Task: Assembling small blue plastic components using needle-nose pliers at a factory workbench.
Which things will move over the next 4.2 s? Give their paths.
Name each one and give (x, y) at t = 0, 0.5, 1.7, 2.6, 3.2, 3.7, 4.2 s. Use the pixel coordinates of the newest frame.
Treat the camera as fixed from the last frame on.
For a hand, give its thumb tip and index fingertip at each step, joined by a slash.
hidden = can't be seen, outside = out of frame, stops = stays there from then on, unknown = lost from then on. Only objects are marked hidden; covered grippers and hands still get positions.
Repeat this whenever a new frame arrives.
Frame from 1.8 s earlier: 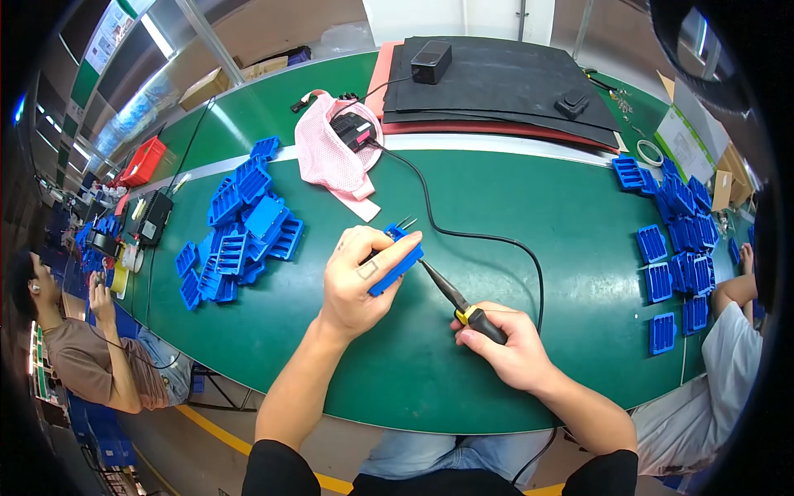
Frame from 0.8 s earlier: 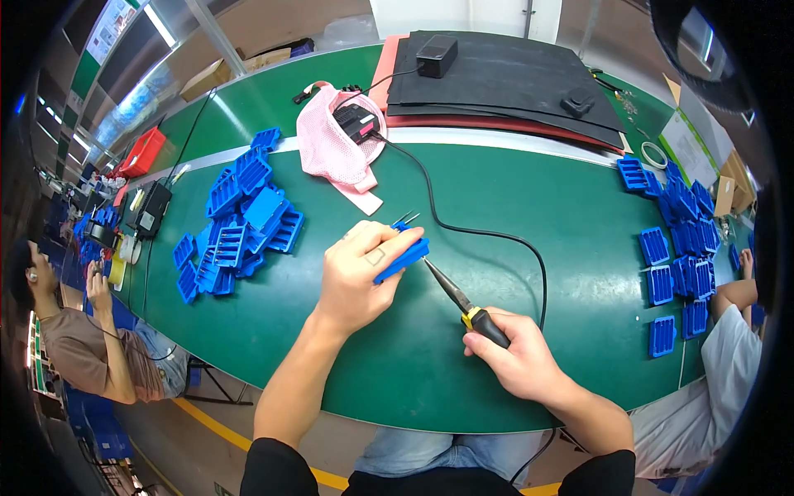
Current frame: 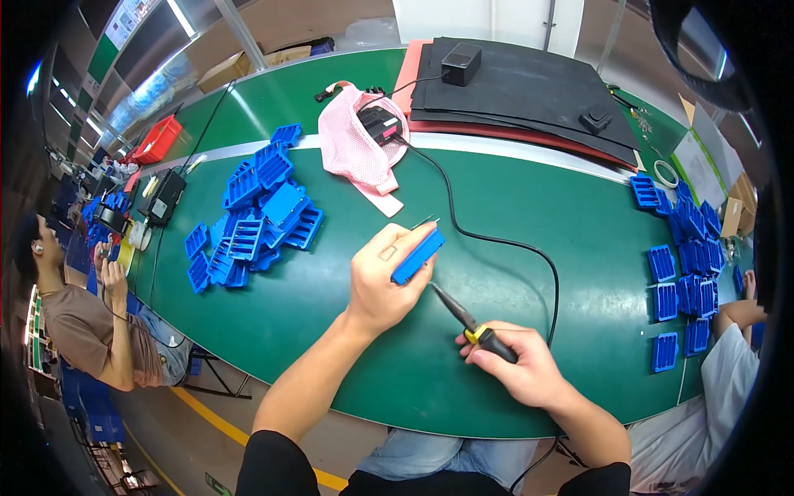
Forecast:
blue plastic battery holder: (418, 257) (430, 267) (430, 272) (425, 263) (429, 266) (403, 250) (412, 237)
yellow and black needle-nose pliers: (476, 332) (467, 338) (465, 344) (477, 328) (475, 330) (494, 316) (492, 318)
left hand: (430, 257)/(435, 224) (437, 266)/(444, 235) (449, 276)/(452, 247) (443, 271)/(447, 236) (438, 271)/(450, 242) (425, 256)/(423, 234) (422, 239)/(416, 214)
right hand: (477, 356)/(471, 352) (466, 364)/(462, 356) (462, 370)/(470, 373) (473, 352)/(468, 347) (471, 355)/(475, 360) (492, 346)/(497, 333) (500, 331)/(514, 323)

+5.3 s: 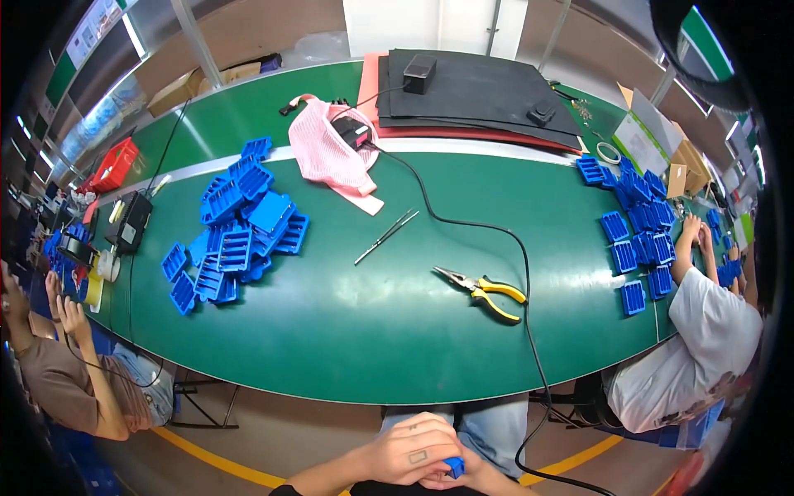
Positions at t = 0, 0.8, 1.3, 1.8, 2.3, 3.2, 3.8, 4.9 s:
blue plastic battery holder: (453, 466) (459, 422) (462, 420) (464, 421) (464, 427) (469, 425) (471, 428) (472, 434)
left hand: (448, 467)/(459, 451) (455, 436)/(446, 416) (458, 429)/(453, 410) (459, 420)/(452, 403) (451, 433)/(458, 417) (456, 427)/(467, 417) (458, 427)/(469, 419) (457, 441)/(456, 423)
right hand: (462, 432)/(426, 454) (453, 434)/(465, 412) (468, 422)/(462, 411) (477, 425)/(461, 411) (468, 430)/(458, 420) (478, 421)/(465, 423) (478, 422)/(467, 425) (476, 438)/(477, 415)

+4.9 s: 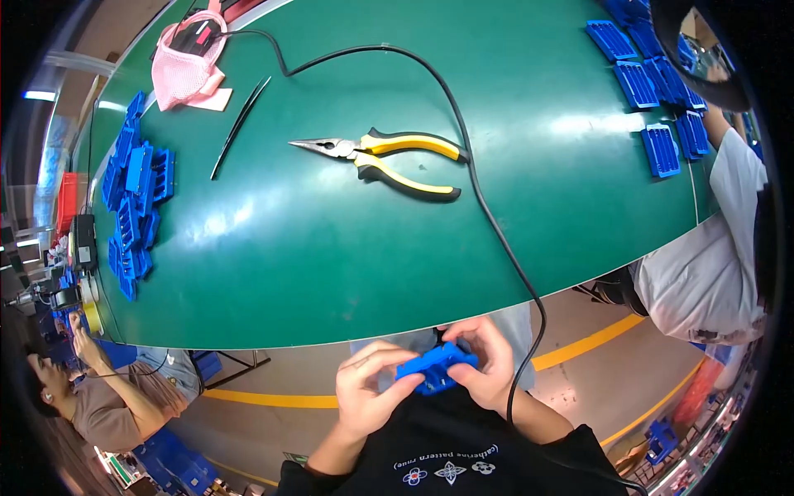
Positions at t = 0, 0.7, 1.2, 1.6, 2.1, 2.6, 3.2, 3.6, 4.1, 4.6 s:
blue plastic battery holder: (435, 366) (415, 348) (425, 348) (431, 353) (455, 393) (454, 408) (433, 344) (428, 347) (429, 349) (430, 354)
left hand: (417, 377)/(412, 353) (427, 346)/(416, 324) (415, 368)/(386, 321) (429, 375)/(419, 326) (467, 415)/(463, 363) (464, 426)/(460, 383) (425, 349)/(406, 327) (424, 366)/(399, 318) (418, 354)/(405, 322) (420, 375)/(423, 327)
right hand: (438, 375)/(443, 337) (407, 372)/(410, 317) (427, 371)/(424, 325) (448, 352)/(431, 337) (470, 381)/(453, 383) (466, 395)/(456, 396) (451, 372)/(439, 318) (439, 375)/(429, 322) (438, 374)/(429, 325) (432, 360)/(423, 345)

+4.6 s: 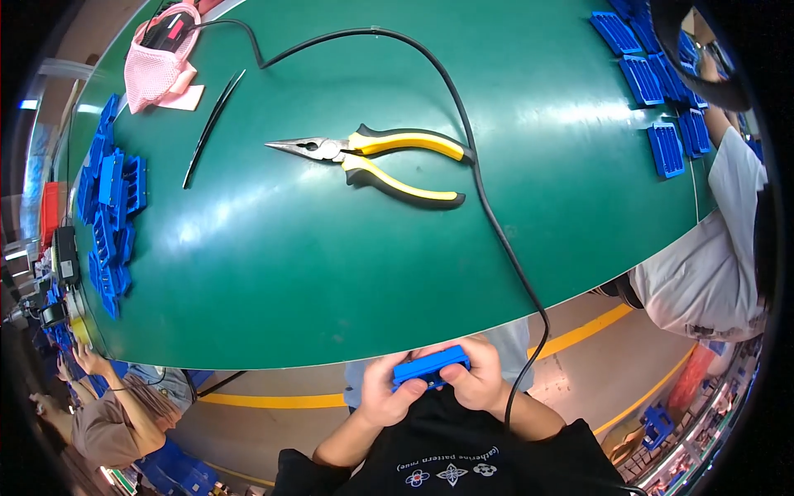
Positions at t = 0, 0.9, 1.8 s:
blue plastic battery holder: (429, 366) (430, 366) (434, 382)
left hand: (420, 389)/(420, 336) (410, 373)/(427, 347) (407, 367)/(432, 366)
right hand: (432, 372)/(421, 355) (442, 364)/(431, 349) (443, 361)/(430, 365)

